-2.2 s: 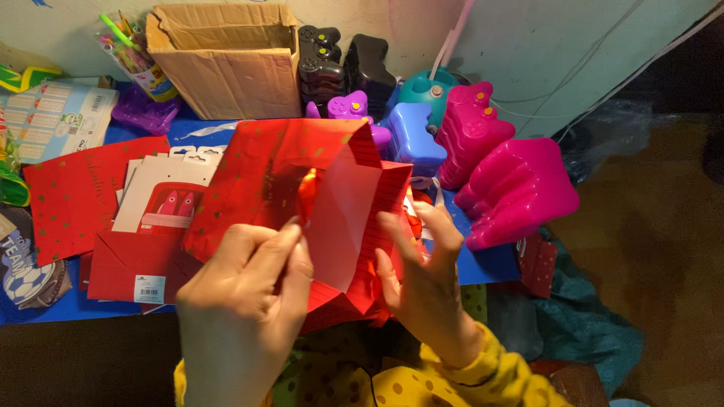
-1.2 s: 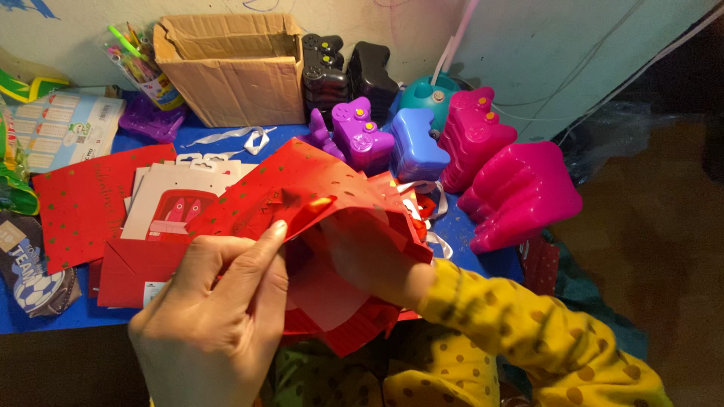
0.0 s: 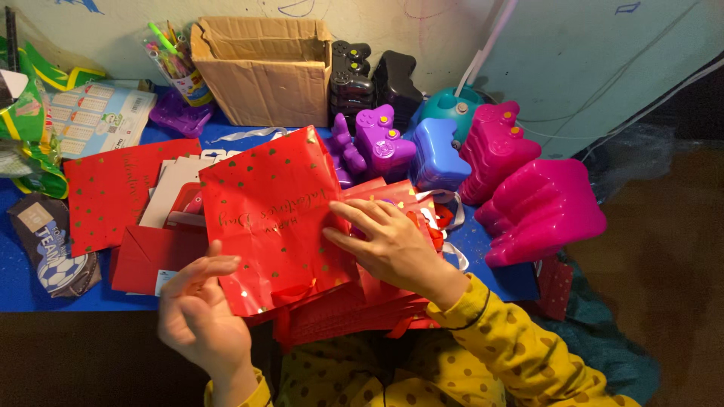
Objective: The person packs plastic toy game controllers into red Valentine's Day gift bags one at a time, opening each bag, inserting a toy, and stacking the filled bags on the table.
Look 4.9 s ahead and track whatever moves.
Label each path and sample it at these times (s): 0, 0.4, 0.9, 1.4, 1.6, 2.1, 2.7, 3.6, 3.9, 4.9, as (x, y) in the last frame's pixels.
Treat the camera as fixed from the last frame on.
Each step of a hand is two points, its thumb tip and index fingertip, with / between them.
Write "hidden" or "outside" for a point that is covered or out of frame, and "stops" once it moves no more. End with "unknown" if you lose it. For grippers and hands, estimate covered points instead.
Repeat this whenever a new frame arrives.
red Valentine's gift bag with gold hearts: (279, 224) (266, 159) (289, 198) (305, 219) (285, 275) (281, 273) (320, 190) (358, 231) (347, 211) (347, 211)
purple toy controller top half with buttons: hidden (393, 218) (393, 218) (393, 218) (393, 218) (393, 218) (393, 218) (404, 196) (370, 200) (379, 218)
purple toy controller plain bottom half: hidden (386, 249) hidden hidden hidden hidden hidden (392, 212) (368, 216) (371, 234)
left hand: (180, 306)/(204, 268) (196, 284)/(127, 247) (263, 257)/(239, 232) (264, 262)/(257, 249) (268, 244)/(256, 228) (274, 227)/(251, 203) (252, 247)/(251, 223) (328, 236)/(304, 205) (337, 242)/(314, 210) (354, 246)/(370, 208)
right hand: (354, 248)/(325, 228) (400, 183)/(398, 171) (376, 225)/(386, 167) (369, 236)/(361, 220) (369, 231)/(385, 185) (377, 247)/(358, 232) (373, 274)/(383, 229) (405, 233)/(408, 195) (375, 235)/(375, 200) (394, 228)/(384, 213)

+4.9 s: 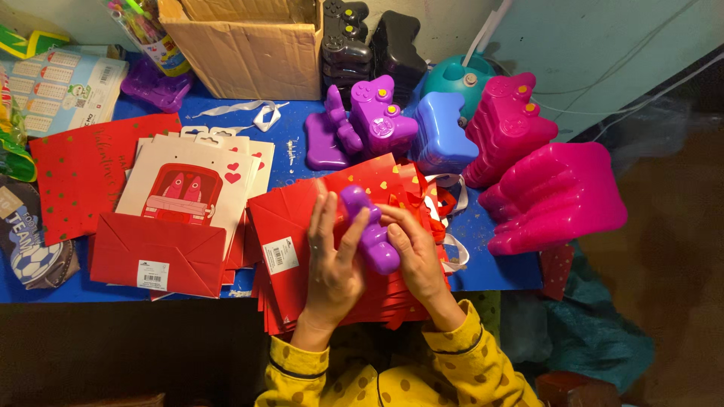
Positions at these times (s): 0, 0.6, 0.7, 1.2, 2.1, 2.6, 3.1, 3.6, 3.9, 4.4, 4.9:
purple toy controller top half with buttons: (373, 228) (366, 228) (387, 223) (375, 219) (394, 233) (400, 223) (396, 222) (442, 179) (360, 81) (352, 100) hidden
purple toy controller plain bottom half: (365, 234) (347, 229) (369, 225) (357, 222) (353, 238) (320, 225) (317, 226) (332, 232) (330, 243) (330, 246) (331, 238)
left hand: (348, 245)/(365, 206) (382, 269)/(362, 223) (370, 263)/(368, 214) (376, 254)/(368, 215) (355, 258)/(360, 233) (289, 225)/(324, 214) (283, 225)/(322, 213) (309, 229)/(335, 219) (313, 243)/(333, 221) (311, 245)/(337, 224) (309, 231)/(326, 239)
right hand: (392, 226)/(381, 206) (396, 254)/(373, 227) (376, 265)/(371, 216) (356, 263)/(363, 220) (397, 263)/(380, 232) (420, 238)/(395, 206) (418, 236)/(395, 211) (484, 190)/(434, 150) (350, 107)/(383, 45) (344, 114)/(369, 70) (315, 117)/(316, 96)

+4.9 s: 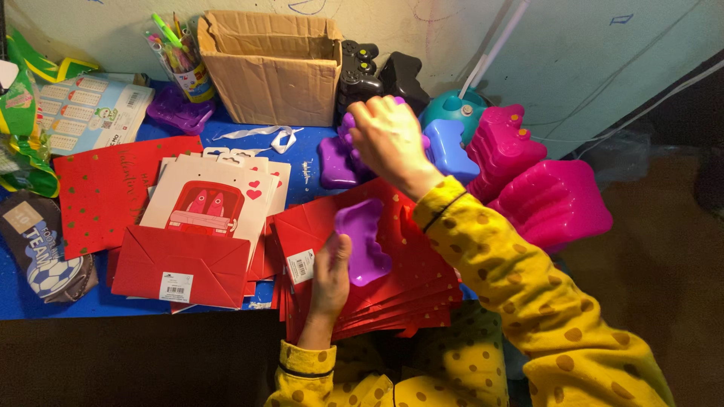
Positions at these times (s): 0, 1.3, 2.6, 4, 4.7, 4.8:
purple toy controller plain bottom half: (362, 241) (343, 240) (343, 241) (327, 230) (333, 145) (324, 148)
purple toy controller top half with buttons: (351, 136) (331, 148) (354, 108) (400, 119) stops
left hand: (345, 233)/(356, 243) (304, 236)/(336, 229) (306, 238)/(337, 230) (305, 223)/(337, 212) (342, 173)/(348, 120) (326, 163)/(349, 124)
right hand: (352, 134)/(354, 116) (324, 117)/(325, 114) (362, 147)/(347, 108) (392, 273)/(390, 232) (414, 271)/(416, 233) (414, 270)/(416, 232)

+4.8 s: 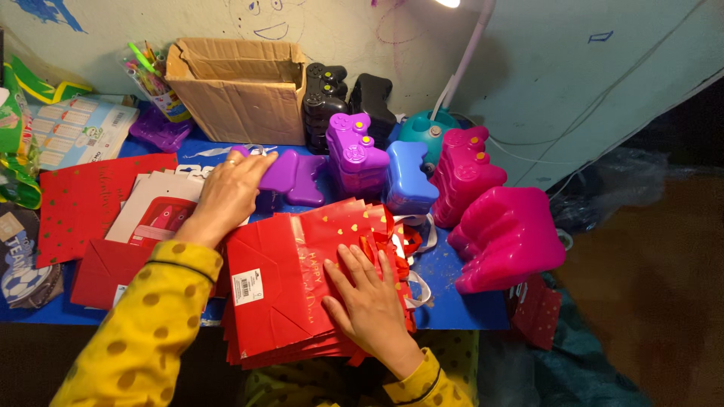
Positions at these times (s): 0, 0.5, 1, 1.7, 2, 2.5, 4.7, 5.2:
purple toy controller plain bottom half: (269, 170) (299, 166) (308, 173) stops
left hand: (255, 187)/(274, 149) (299, 177)/(318, 163) (317, 199)/(301, 159) (316, 246)/(284, 209) (308, 268)/(287, 238) (261, 365)/(236, 328) outside outside
right hand: (325, 299)/(329, 260) (330, 295)/(334, 256) (329, 296)/(332, 257) (321, 295)/(321, 259) (310, 305)/(312, 269) (277, 361)/(267, 327) unknown

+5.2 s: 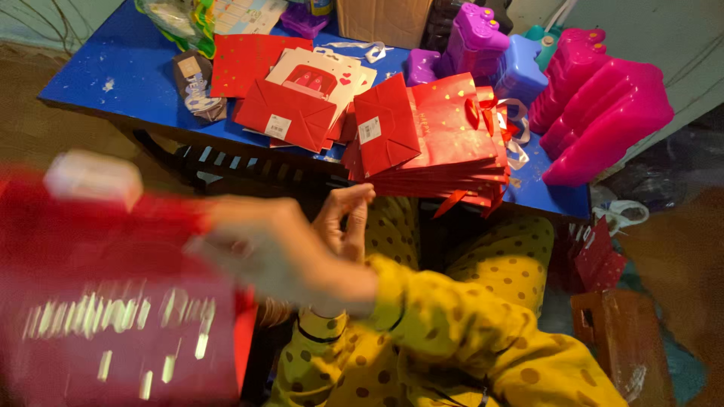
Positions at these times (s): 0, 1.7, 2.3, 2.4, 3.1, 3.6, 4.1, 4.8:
red Valentine's gift bag with white hang tags: (119, 294) outside stops
red Valentine's gift bag with gold hearts: hidden hidden (369, 156) (384, 154) outside outside (428, 4) (443, 26)
left hand: (361, 201)/(365, 193) (322, 196)/(332, 186) (306, 170)/(327, 164) (303, 171)/(326, 165) (360, 1)/outside (437, 9)/outside (425, 20)/(423, 9) outside
right hand: (201, 249)/(227, 249) outside (466, 95)/(456, 78) (474, 84)/(466, 69) outside (460, 15)/outside (471, 47)/(464, 26) (409, 90)/(399, 94)

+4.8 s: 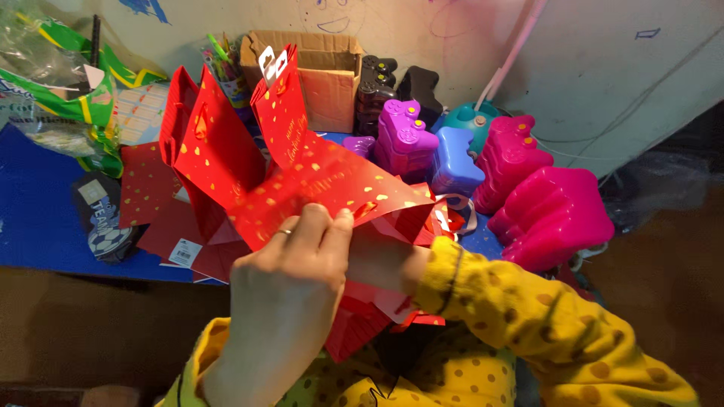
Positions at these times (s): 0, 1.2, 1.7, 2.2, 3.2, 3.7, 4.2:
red Valentine's gift bag with gold hearts: (339, 226) (301, 249) (318, 235) (328, 245) (341, 235) (347, 208) (362, 222)
blue toy game controller: hidden (396, 205) (396, 205) (396, 205) hidden hidden (467, 199)
left hand: (331, 234)/(336, 208) (252, 239)/(249, 219) (347, 284)/(334, 257) (272, 242)/(249, 221) (267, 249)/(261, 228) (286, 247)/(280, 225) (382, 263)/(352, 230)
right hand: (324, 258)/(316, 256) (410, 224)/(413, 187) (408, 218)/(402, 215) (423, 203)/(400, 200) (415, 227)/(429, 185) (399, 235)/(418, 187) (457, 220)/(483, 179)

